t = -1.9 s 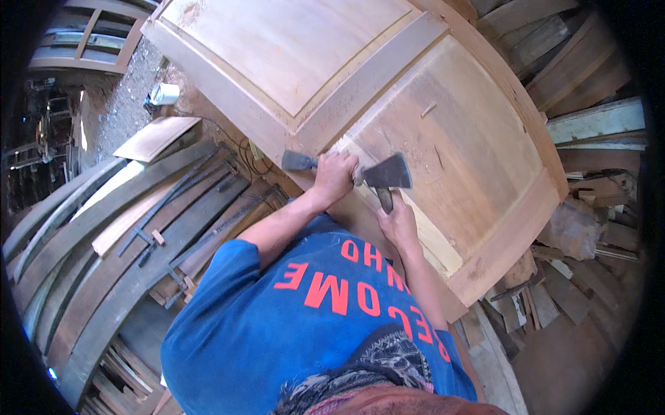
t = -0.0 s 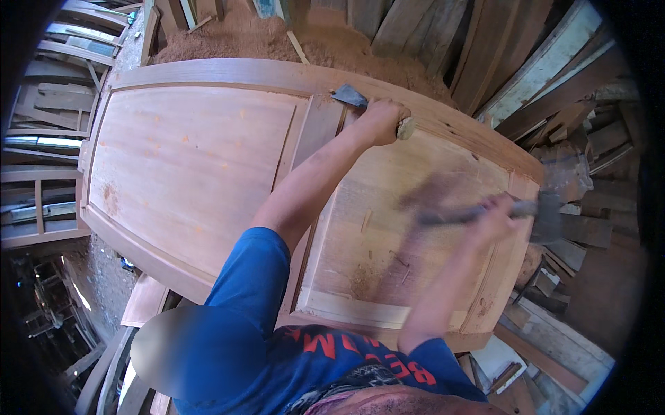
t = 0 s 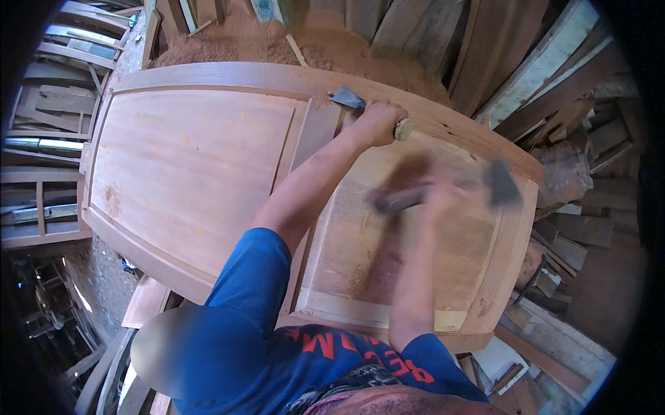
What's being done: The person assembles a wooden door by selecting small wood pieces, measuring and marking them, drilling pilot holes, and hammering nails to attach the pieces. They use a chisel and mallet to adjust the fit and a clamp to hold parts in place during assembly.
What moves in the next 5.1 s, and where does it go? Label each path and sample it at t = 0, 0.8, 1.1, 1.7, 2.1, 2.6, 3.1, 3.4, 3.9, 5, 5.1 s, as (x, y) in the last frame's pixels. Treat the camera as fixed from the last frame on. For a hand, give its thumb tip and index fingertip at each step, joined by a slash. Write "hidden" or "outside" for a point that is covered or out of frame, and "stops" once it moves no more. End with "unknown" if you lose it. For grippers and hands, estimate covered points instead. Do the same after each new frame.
wide chisel with wooden handle: (370, 112) (281, 158) (234, 334) (235, 354) (193, 353) (132, 310) (102, 258) (91, 228) (94, 211) (99, 208) (99, 207)
hatchet with dark wooden handle: (462, 191) (422, 234) (388, 284) (273, 289) (229, 258) (188, 238) (168, 236) (156, 229) (127, 231) (102, 201) (104, 211)
left hand: (391, 132)/(398, 125) (301, 175)/(304, 163) (254, 332)/(251, 327) (241, 355)/(238, 348) (200, 352)/(195, 348) (138, 310)/(133, 307) (107, 257)/(103, 250) (98, 227)/(94, 223) (97, 207)/(97, 204) (103, 199)/(103, 198) (102, 200)/(103, 199)
right hand: (465, 176)/(477, 174) (406, 233)/(412, 227) (374, 289)/(379, 281) (259, 294)/(261, 283) (230, 267)/(238, 257) (182, 242)/(188, 231) (161, 236)/(168, 224) (152, 229)/(157, 221) (125, 227)/(129, 231) (102, 199)/(106, 198) (101, 216)/(106, 210)

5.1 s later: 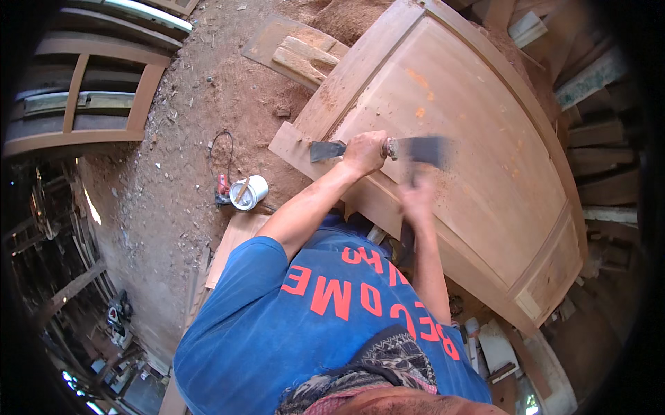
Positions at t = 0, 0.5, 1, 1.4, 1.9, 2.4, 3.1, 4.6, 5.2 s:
wide chisel with wooden handle: (352, 149) (345, 151) (345, 150) (343, 147) (350, 163) (433, 66) (443, 28) (435, 28) (431, 23)
hatchet with dark wooden handle: (416, 182) (439, 193) (455, 199) (470, 186) (434, 180) (480, 167) (510, 141) (493, 66) (471, 44)
left hand: (376, 147)/(376, 145) (377, 154)/(375, 150) (375, 147)/(374, 145) (372, 144)/(372, 141) (375, 178)/(384, 164) (457, 85)/(464, 79) (460, 39)/(466, 36) (448, 43)/(456, 39) (444, 38)/(451, 35)
right hand: (407, 186)/(413, 178) (427, 191)/(435, 189) (442, 179)/(447, 182) (454, 168)/(460, 175) (422, 187)/(428, 179) (460, 173)/(467, 174) (494, 150)/(499, 153) (476, 80)/(481, 85) (454, 58)/(459, 63)

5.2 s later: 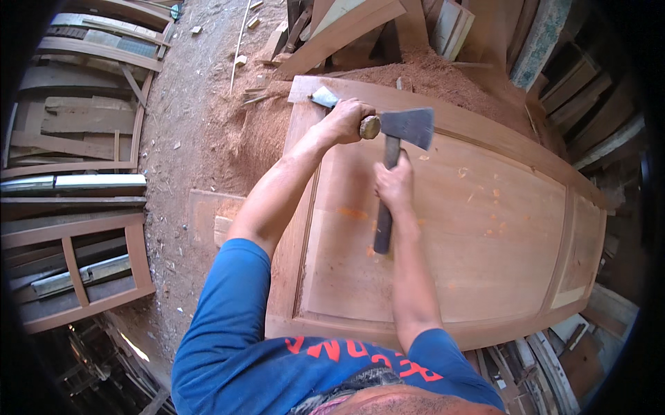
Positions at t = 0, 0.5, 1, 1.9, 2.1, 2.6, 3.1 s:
wide chisel with wooden handle: (344, 111) (291, 127) (373, 264) (474, 316) stops
hatchet with dark wooden handle: (392, 164) (380, 194) (409, 294) (482, 319) stops
wooden two-panel door: (478, 228) (478, 228) (478, 228) (478, 228) (478, 228) (478, 228) (491, 262)
left hand: (365, 131)/(371, 121) (319, 149)/(322, 138) (374, 316)/(403, 319) (263, 264)/(259, 264) (262, 262)/(259, 262) (261, 254)/(257, 256) (268, 283)/(266, 281)
right hand: (385, 158)/(393, 158) (366, 188)/(372, 185) (387, 283)/(386, 265) (489, 290)/(493, 287) (426, 344)/(426, 342) (366, 338)/(370, 337) (367, 350)/(377, 338)

